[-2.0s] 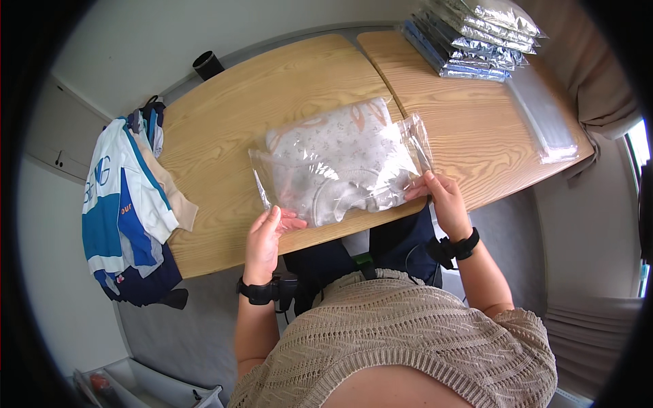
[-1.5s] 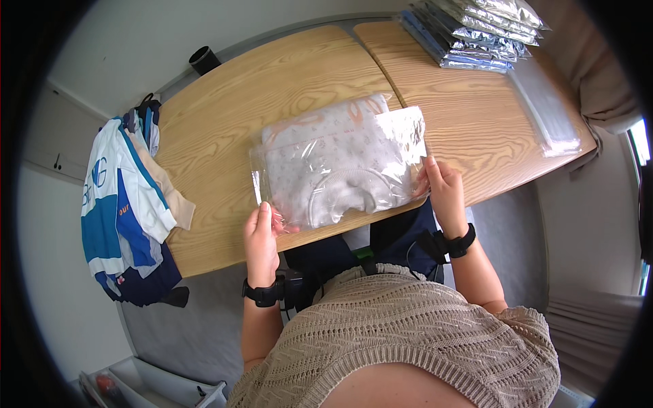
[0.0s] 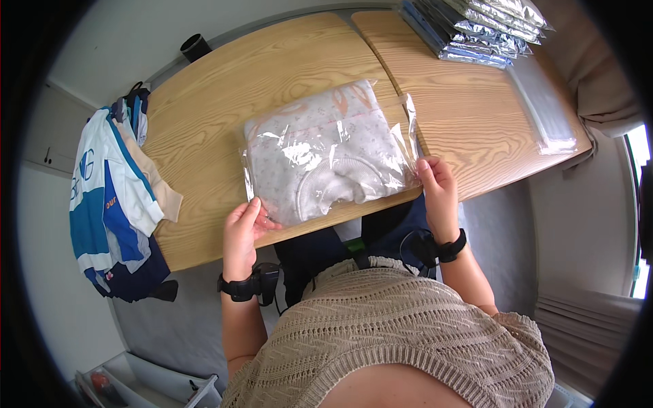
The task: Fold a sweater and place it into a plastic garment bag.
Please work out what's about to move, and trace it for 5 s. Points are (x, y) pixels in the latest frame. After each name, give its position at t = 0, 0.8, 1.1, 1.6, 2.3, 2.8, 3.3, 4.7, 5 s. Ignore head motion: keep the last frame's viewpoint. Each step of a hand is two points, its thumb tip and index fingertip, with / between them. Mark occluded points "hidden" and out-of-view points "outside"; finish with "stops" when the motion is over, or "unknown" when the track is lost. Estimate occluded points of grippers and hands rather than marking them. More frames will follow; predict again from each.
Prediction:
left hand: (256, 199)/(264, 213) (255, 199)/(263, 213) (255, 200)/(264, 213) (254, 200)/(264, 211) (257, 205)/(267, 218) (244, 209)/(255, 217) (319, 191)/(317, 134) (313, 192)/(310, 142) unknown
right hand: (421, 163)/(414, 166) (423, 145)/(412, 146) (426, 136)/(421, 135) (438, 157)/(423, 158) (428, 160)/(423, 170) (359, 173)/(353, 143) (353, 164)/(329, 139) (330, 177)/(329, 141) (333, 178)/(330, 143)

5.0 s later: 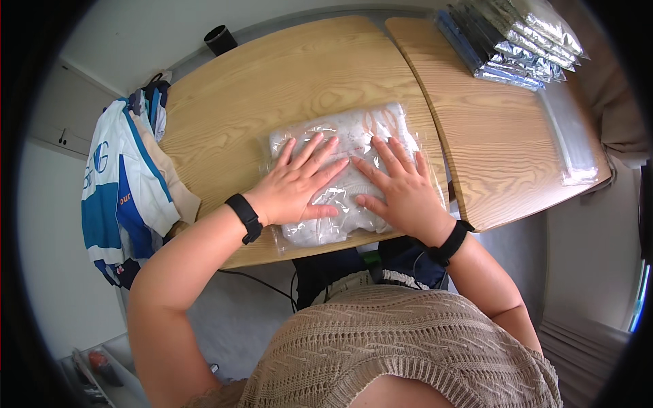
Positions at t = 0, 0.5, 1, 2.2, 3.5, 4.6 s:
folded white patterned sweater in a clear plastic bag: (349, 173) (349, 173) (350, 172) (355, 195) (350, 191) (344, 189)

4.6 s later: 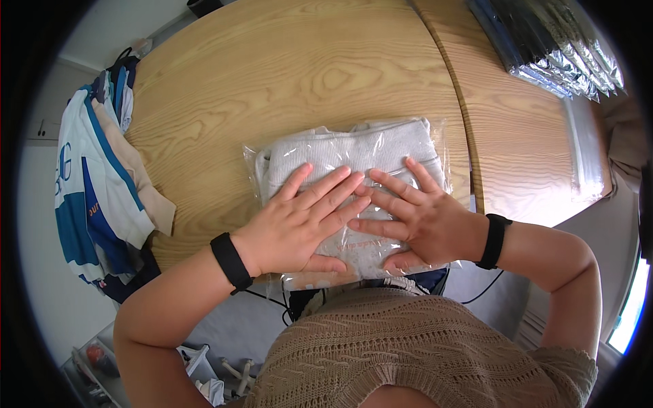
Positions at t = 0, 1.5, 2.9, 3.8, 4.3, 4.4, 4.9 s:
folded white patterned sweater in a clear plastic bag: (353, 200) (356, 200) (356, 197) (388, 173) (392, 173) (390, 172) (462, 187)
left hand: (345, 269)/(361, 196) (338, 264)/(357, 209) (278, 201)/(275, 191) (313, 189)/(305, 196) (328, 194)/(322, 180) (326, 187)/(317, 182) (285, 212)/(304, 215)
right hand: (386, 268)/(358, 223) (371, 253)/(373, 205) (428, 195)/(429, 180) (489, 150)/(456, 154) (457, 196)/(417, 162) (446, 188)/(419, 156) (526, 201)/(495, 163)

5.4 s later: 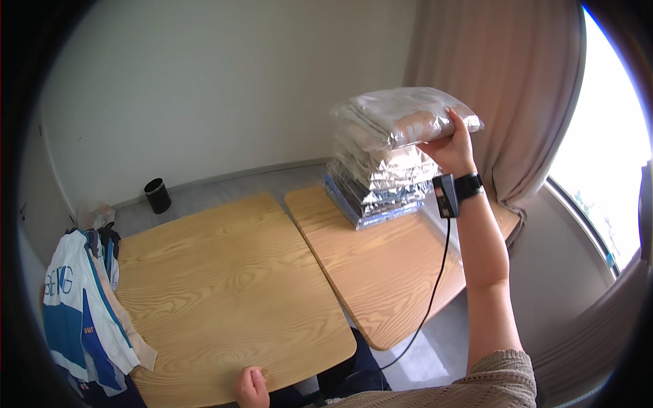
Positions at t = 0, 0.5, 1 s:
folded white patterned sweater in a clear plastic bag: (406, 116) (401, 125) (396, 129)
right hand: (449, 109)/(430, 107) (430, 114)/(421, 123) (427, 122)/(419, 139)

